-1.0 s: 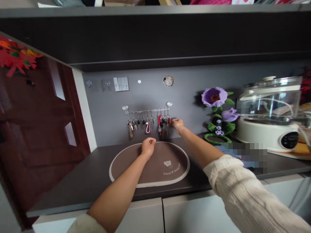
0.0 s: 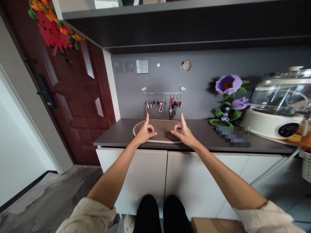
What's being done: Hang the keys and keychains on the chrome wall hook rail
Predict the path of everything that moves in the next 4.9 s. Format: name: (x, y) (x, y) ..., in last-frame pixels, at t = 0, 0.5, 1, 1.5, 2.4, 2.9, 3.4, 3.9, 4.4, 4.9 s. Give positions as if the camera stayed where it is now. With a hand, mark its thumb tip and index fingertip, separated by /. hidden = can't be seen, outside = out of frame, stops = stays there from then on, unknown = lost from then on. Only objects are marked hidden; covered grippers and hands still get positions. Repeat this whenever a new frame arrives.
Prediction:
small black-headed key on ring: (154, 103) (154, 103) (156, 104) (155, 99) (151, 120) (152, 123) stops
keychain with brown strap: (147, 106) (147, 106) (150, 104) (150, 99) (150, 121) (147, 124) stops
silver keys on ring: (151, 104) (151, 104) (153, 104) (152, 99) (151, 122) (148, 125) stops
black-headed key: (158, 103) (158, 103) (158, 104) (157, 99) (153, 120) (150, 124) stops
keychain with pink loop: (161, 107) (161, 107) (161, 107) (161, 107) (161, 107) (164, 105) (165, 95) (161, 127) (159, 128) (159, 128)
bunch of red and black keys: (173, 106) (173, 106) (173, 103) (175, 100) (176, 125) (172, 125) stops
left hand: (157, 133)/(147, 115) (150, 107)/(143, 104) (159, 102)/(153, 102) (155, 96)/(153, 96) (155, 122)/(153, 121) (151, 120)/(147, 121) (149, 119)/(146, 122) (151, 117)/(149, 118) (138, 106)/(139, 117) (143, 108)/(142, 113)
right hand: (173, 132)/(182, 114) (179, 107)/(187, 103) (168, 103)/(178, 102) (173, 98)/(178, 99) (171, 125)/(173, 123) (162, 106)/(166, 105) (166, 94)/(164, 97) (159, 123)/(162, 124) (172, 106)/(172, 117) (160, 105)/(159, 112)

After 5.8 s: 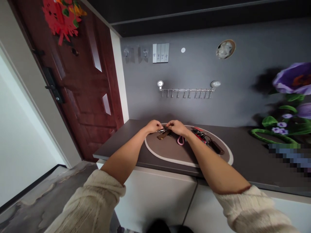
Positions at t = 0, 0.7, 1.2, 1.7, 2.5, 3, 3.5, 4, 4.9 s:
small black-headed key on ring: (167, 129) (163, 126) (163, 123) (164, 122) (165, 106) (163, 100) stops
left hand: (164, 128)/(163, 130) (163, 122)/(163, 123) (162, 120)/(163, 120) (164, 119)/(164, 119) (159, 115)/(160, 116) (156, 113)/(157, 116) (155, 113)/(156, 115) (156, 113)/(157, 116) (166, 124)/(167, 124)
right hand: (168, 128)/(166, 127) (167, 128)/(166, 127) (165, 122)/(165, 123) (166, 121)/(166, 121) (167, 103)/(167, 104) (165, 97)/(165, 97) (164, 97)/(164, 98) (165, 100)/(164, 100) (173, 125)/(172, 125)

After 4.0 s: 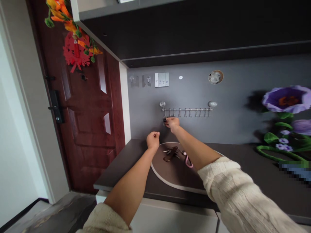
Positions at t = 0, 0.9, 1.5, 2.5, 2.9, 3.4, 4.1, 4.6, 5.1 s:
keychain with brown strap: (169, 157) (169, 157) (169, 157) (173, 144) (174, 142) (172, 147) (172, 148) (168, 146) (168, 145)
left hand: (159, 132)/(159, 135) (171, 144)/(171, 144) (174, 147)/(173, 146) (171, 142)/(172, 138) (169, 140)/(170, 137) (172, 141)/(173, 140) (174, 141)/(173, 143) (170, 136)/(169, 139) (169, 134)/(168, 136)
right hand: (167, 119)/(166, 119) (177, 144)/(177, 145) (179, 152)/(178, 151) (178, 142)/(177, 141) (178, 139)/(177, 138) (176, 139)/(174, 138) (176, 140)/(173, 138) (175, 139)/(174, 137) (174, 136)/(173, 136)

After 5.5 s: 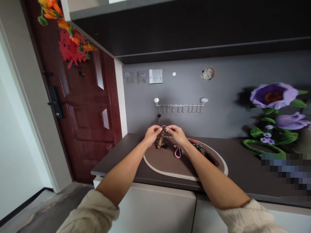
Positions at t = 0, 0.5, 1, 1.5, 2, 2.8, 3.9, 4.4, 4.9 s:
keychain with brown strap: (161, 137) (165, 125) (162, 120) (161, 122) stops
silver keys on ring: (161, 144) (161, 144) (161, 144) (161, 144) (161, 144) (161, 144) (165, 142) (165, 139) (164, 137)
left hand: (162, 128)/(162, 129) (159, 128)/(159, 129) (156, 130)/(157, 131) (155, 129)/(156, 130) (155, 130)/(156, 132) (161, 139)/(162, 139) (164, 139)/(164, 139) (164, 135)/(164, 136) (164, 132)/(163, 133)
right hand: (166, 128)/(166, 129) (168, 117)/(168, 118) (167, 112)/(166, 112) (166, 114)/(165, 114) (166, 116)/(165, 116) (169, 140)/(167, 138) (168, 138)/(166, 138) (166, 134)/(165, 134) (165, 133)/(166, 134)

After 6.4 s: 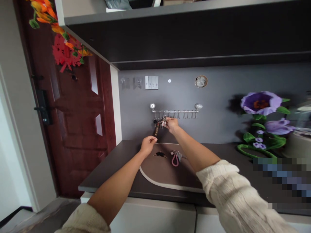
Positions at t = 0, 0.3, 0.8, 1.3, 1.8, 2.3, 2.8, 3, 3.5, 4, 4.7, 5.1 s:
black-headed key: (160, 154) (160, 154) (160, 154) (160, 154) (160, 154) (160, 154) (160, 154) (160, 153) (161, 149) (159, 145) (162, 145) (165, 142)
left hand: (157, 139)/(158, 140) (157, 138)/(157, 140) (156, 139)/(157, 140) (157, 139)/(157, 140) (157, 142)/(157, 143) (160, 149)/(159, 150) (160, 150)/(160, 152) (160, 149)/(160, 150) (161, 144)/(161, 145) (159, 141)/(159, 141) (161, 142)/(161, 141) (162, 142)/(161, 142)
right hand: (166, 119)/(165, 118) (165, 119)/(164, 118) (166, 122)/(165, 121) (167, 123)/(166, 122) (168, 131)/(167, 129) (165, 148)/(163, 148) (164, 152)/(162, 152) (164, 152)/(162, 152) (164, 150)/(163, 151) (162, 144)/(162, 144) (163, 141)/(163, 142) (166, 138)/(166, 139)

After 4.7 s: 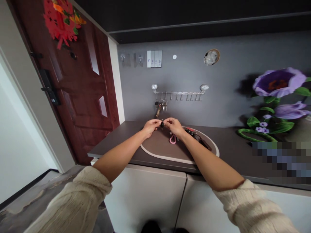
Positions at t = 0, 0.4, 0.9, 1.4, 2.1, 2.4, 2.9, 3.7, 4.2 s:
black-headed key: (162, 124) (165, 122) (173, 109) (171, 102) (171, 105) stops
left hand: (162, 122)/(162, 122) (162, 122)/(162, 122) (162, 124)/(162, 125) (162, 123)/(161, 125) (162, 124)/(161, 125) (162, 125)/(161, 127) (169, 129)/(167, 128) (173, 133)/(172, 133) (169, 125)/(170, 125)
right hand: (164, 122)/(164, 123) (167, 119)/(167, 120) (175, 106)/(174, 107) (174, 100)/(173, 99) (174, 104)/(173, 103) (173, 106)/(173, 105) (177, 120)/(177, 119) (177, 129)/(177, 129) (176, 128)/(175, 128)

